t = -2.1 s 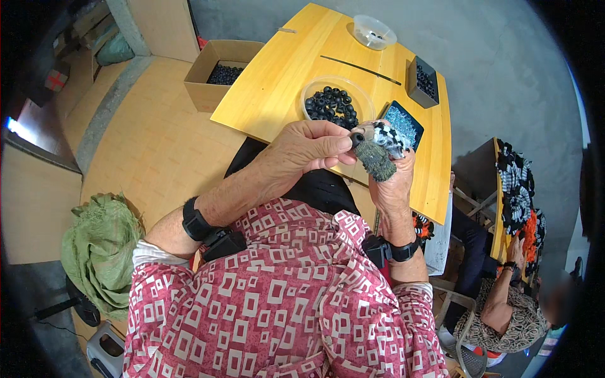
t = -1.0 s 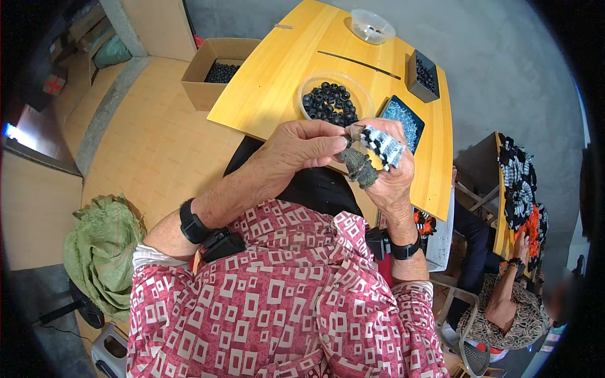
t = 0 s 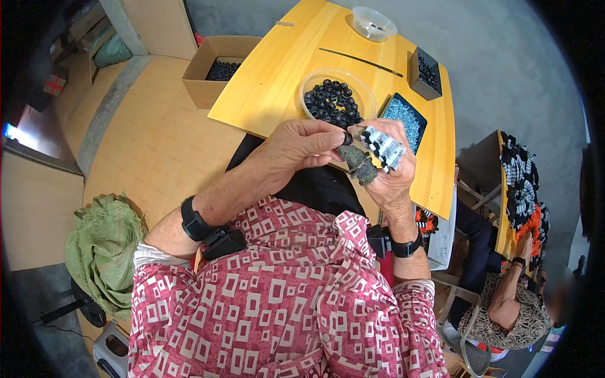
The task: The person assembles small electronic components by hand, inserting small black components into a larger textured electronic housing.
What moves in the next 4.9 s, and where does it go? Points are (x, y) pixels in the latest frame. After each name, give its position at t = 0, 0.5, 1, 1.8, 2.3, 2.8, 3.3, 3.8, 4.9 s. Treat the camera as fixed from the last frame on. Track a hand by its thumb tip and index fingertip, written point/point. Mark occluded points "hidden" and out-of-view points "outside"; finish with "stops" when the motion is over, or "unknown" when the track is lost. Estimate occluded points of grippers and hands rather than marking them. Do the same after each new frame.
round black plastic housing: (347, 138) (351, 140) (352, 138) (350, 138) (348, 139) (353, 137) (353, 136) (359, 132) (354, 136)
left hand: (338, 135)/(343, 136) (340, 137)/(349, 139) (345, 146)/(348, 134) (338, 127)/(347, 143) (336, 130)/(346, 138) (339, 130)/(346, 137) (335, 121)/(347, 137) (337, 125)/(348, 137) (341, 134)/(344, 139)
right hand: (343, 153)/(356, 136) (346, 154)/(359, 136) (350, 154)/(362, 132) (350, 151)/(354, 129) (345, 156)/(353, 130) (348, 154)/(357, 131) (357, 152)/(361, 126) (385, 147)/(367, 128) (358, 157)/(357, 129)

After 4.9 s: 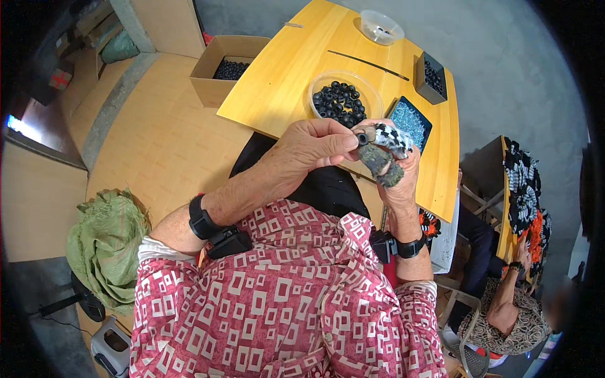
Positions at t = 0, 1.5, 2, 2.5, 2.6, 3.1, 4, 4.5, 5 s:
round black plastic housing: (362, 138) (357, 142) (350, 137) (347, 140) (347, 141) (361, 156) (353, 146) (349, 142) (347, 142)
left hand: (350, 136)/(352, 141) (346, 134)/(354, 144) (338, 125)/(351, 139) (339, 131)/(348, 143) (339, 133)/(347, 142) (354, 156)/(359, 147) (348, 147)/(352, 140) (345, 142)/(348, 135) (342, 140)/(346, 134)
right hand: (365, 159)/(365, 131) (353, 158)/(364, 140) (436, 126)/(436, 114) (420, 136)/(422, 133) (418, 136)/(418, 130) (420, 135)/(415, 125) (421, 124)/(418, 116) (419, 129)/(417, 120) (412, 128)/(412, 127)

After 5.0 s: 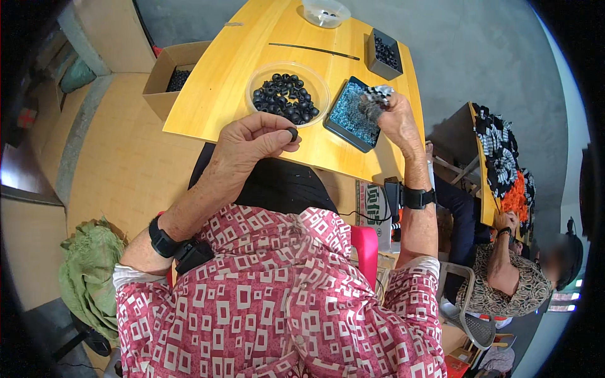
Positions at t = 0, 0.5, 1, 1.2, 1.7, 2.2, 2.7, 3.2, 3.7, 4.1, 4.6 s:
right hand: (366, 107)/(366, 106) (365, 103)/(363, 93) (372, 102)/(370, 94) (374, 103)/(371, 92) (375, 97)/(374, 91) (380, 96)/(380, 86) (371, 114)/(367, 105) (366, 117)/(357, 110) (364, 107)/(360, 101) (322, 141)/(322, 134) (312, 142)/(311, 131)

